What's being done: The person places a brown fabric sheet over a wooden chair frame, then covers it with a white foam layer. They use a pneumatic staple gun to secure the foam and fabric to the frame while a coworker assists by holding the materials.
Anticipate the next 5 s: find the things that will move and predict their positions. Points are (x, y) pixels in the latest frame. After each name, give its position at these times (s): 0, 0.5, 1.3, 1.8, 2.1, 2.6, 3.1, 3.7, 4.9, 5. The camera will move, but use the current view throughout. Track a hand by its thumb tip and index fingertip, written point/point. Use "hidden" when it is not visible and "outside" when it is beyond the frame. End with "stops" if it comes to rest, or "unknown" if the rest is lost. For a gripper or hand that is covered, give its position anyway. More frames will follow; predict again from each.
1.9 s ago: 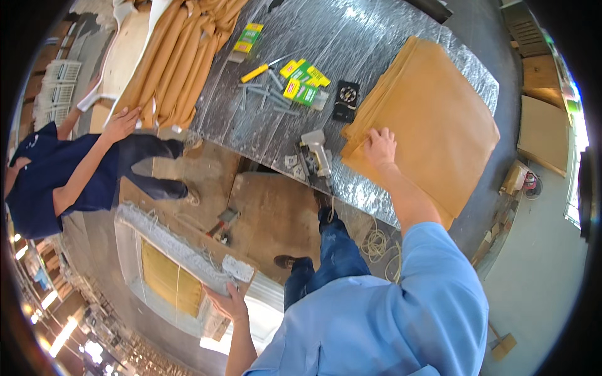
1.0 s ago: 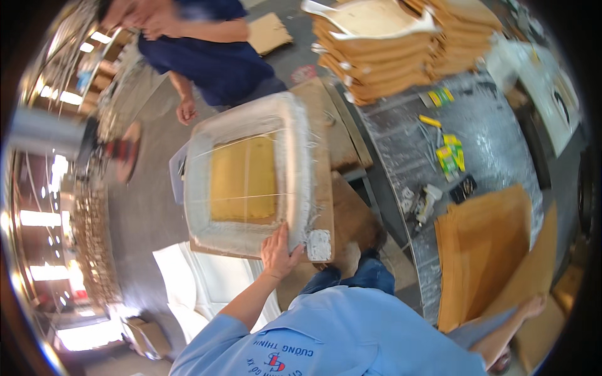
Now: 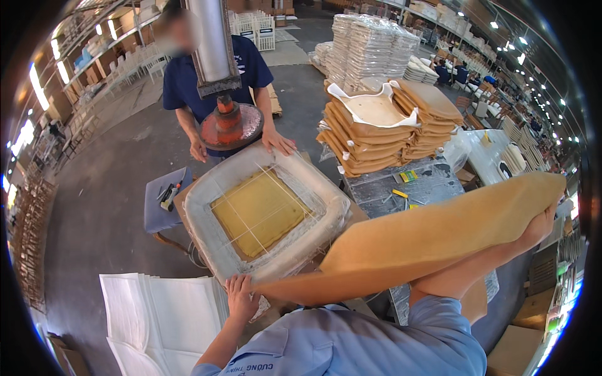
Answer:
brown fabric sheet: (433, 235) (386, 175) (244, 153) (216, 108) (242, 148) (261, 216) (266, 221) (265, 221) (211, 238) (210, 241)
left hand: (261, 290)/(250, 272) (299, 283)/(304, 275) (154, 103)/(152, 105) (129, 114)/(130, 106) (163, 191)/(168, 183) (210, 292)/(218, 279) (213, 297)/(223, 284) (212, 297)/(220, 281) (207, 350)/(191, 347) (191, 346)/(173, 341)
right hand: (550, 188)/(549, 178) (512, 125)/(527, 127) (338, 45)/(336, 48) (320, 47)/(316, 47) (343, 101)/(337, 102) (363, 230)/(360, 233) (364, 241)/(362, 245) (358, 244)/(357, 245) (268, 276)/(267, 268) (268, 277)/(268, 269)

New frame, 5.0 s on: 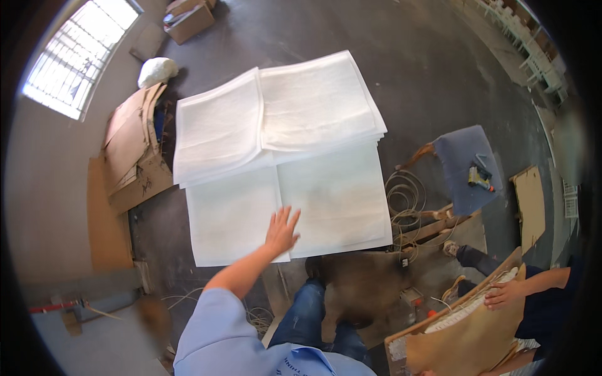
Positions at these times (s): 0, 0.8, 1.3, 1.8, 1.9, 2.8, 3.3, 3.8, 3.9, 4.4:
brown fabric sheet: (468, 337) (482, 331) (482, 331) (482, 331) (482, 331) (482, 331) (482, 331) (482, 331) (482, 331) hidden
plywood seat board with white foam layer: (318, 102) (326, 116) (323, 127) (343, 77) (335, 79) outside hidden hidden hidden hidden
left hand: (299, 235)/(300, 207) (289, 152)/(292, 146) (294, 165)/(311, 151) (293, 91)/(296, 75) (293, 69)/(297, 58) outside (349, 375)/(359, 365) (484, 355)/(497, 336) (493, 356)/(507, 337) (490, 338)/(485, 336)
right hand: (412, 375)/(419, 373) outside outside outside/(418, 373) outside (418, 352)/(401, 331) outside outside outside outside

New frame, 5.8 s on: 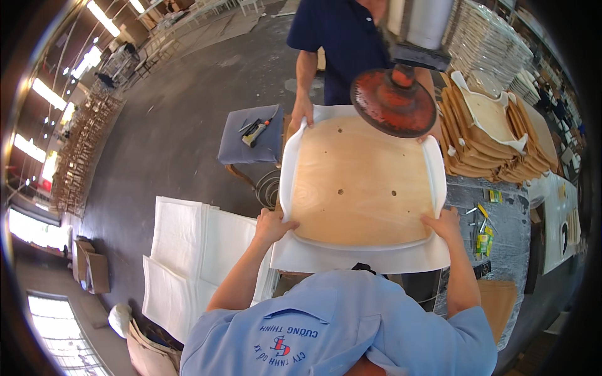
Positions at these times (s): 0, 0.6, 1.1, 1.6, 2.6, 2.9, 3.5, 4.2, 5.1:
left hand: (293, 223)/(282, 217) (304, 221)/(296, 217) (265, 222)/(271, 222) (288, 210)/(289, 213) (281, 207)/(283, 214) (282, 205)/(287, 214) (278, 183)/(278, 195) (337, 215)/(342, 190) (369, 269)/(373, 273)
right hand: (423, 217)/(438, 212) (427, 219)/(440, 214) (447, 209)/(430, 220) (440, 214)/(438, 213) (439, 215)/(436, 218) (443, 214)/(440, 216) (451, 197)/(453, 203) (383, 222)/(384, 198) (444, 245)/(442, 237)

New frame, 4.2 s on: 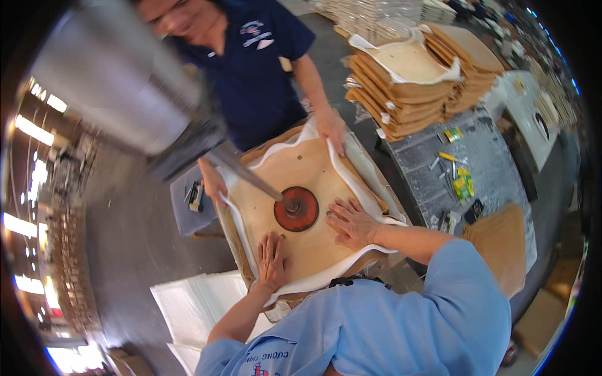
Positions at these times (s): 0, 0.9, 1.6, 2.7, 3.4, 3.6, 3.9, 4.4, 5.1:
brown fabric sheet: (306, 207) (302, 215) (301, 213) (294, 223) (290, 228) (291, 223) (288, 225) (276, 234) (299, 217)
left hand: (290, 256)/(281, 233) (338, 297)/(346, 297) (376, 238)/(393, 241) (252, 303)/(255, 301) (274, 292)/(274, 303) (272, 288)/(276, 302) (265, 285)/(272, 298) (275, 317)/(273, 309) (289, 295)/(275, 296)
right hand: (336, 241)/(325, 219) (409, 232)/(405, 222) (387, 238)/(404, 244) (396, 222)/(400, 232) (279, 294)/(278, 306) (274, 287)/(273, 306) (270, 290)/(276, 310) (294, 307)/(297, 298) (309, 288)/(306, 287)

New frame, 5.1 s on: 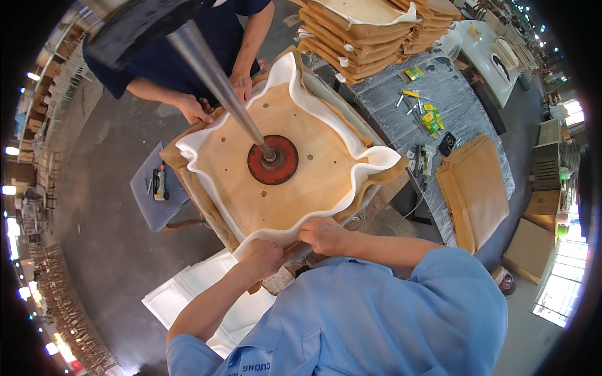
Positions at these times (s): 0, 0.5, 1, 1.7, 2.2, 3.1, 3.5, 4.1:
brown fabric sheet: (280, 164) (283, 165) (287, 159) (287, 162) (303, 153) (303, 157) (288, 160) (280, 165)
silver pneumatic staple gun: (425, 160) (425, 160) (425, 160) (425, 160) (425, 160) (431, 169) (422, 208) (399, 190)
left hand: (287, 257)/(272, 262) (329, 242)/(316, 231) (318, 237)/(307, 239) (267, 260)/(262, 261) (326, 243)/(324, 221) (353, 221)/(344, 204) (352, 202)/(343, 197) (345, 189)/(336, 187)
right hand: (308, 243)/(304, 242) (346, 222)/(341, 217) (346, 218)/(342, 217) (380, 192)/(374, 190) (418, 166)/(419, 161) (425, 169)/(435, 163) (414, 207)/(415, 200) (392, 201)/(390, 194)

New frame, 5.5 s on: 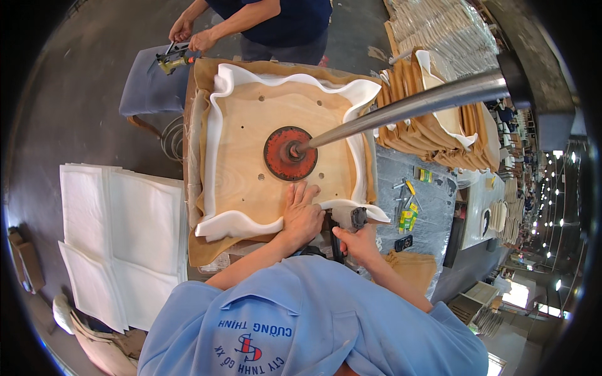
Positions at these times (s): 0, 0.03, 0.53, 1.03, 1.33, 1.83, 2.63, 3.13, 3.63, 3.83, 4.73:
silver pneumatic staple gun: (347, 224) (347, 223) (347, 222) (351, 217) (347, 213) (344, 213) (310, 246) (301, 237) (301, 236) (331, 254) (351, 217)
left hand: (323, 214)/(318, 212) (323, 214)/(318, 212) (324, 216)/(320, 215) (327, 240)/(322, 232) (269, 250)/(266, 234) (279, 245)/(269, 239) (277, 227)/(272, 226) (279, 223)/(274, 222) (276, 221)/(275, 217) (302, 228)/(301, 217) (326, 211)/(323, 207)
right hand: (334, 230)/(337, 230) (334, 229)/(338, 230) (334, 228)/(338, 228) (332, 222)/(336, 221) (331, 220)/(335, 218) (332, 219)/(341, 204) (295, 252)/(299, 248) (285, 242)/(289, 243) (286, 241)/(292, 244) (315, 254)/(320, 245) (338, 221)/(341, 223)

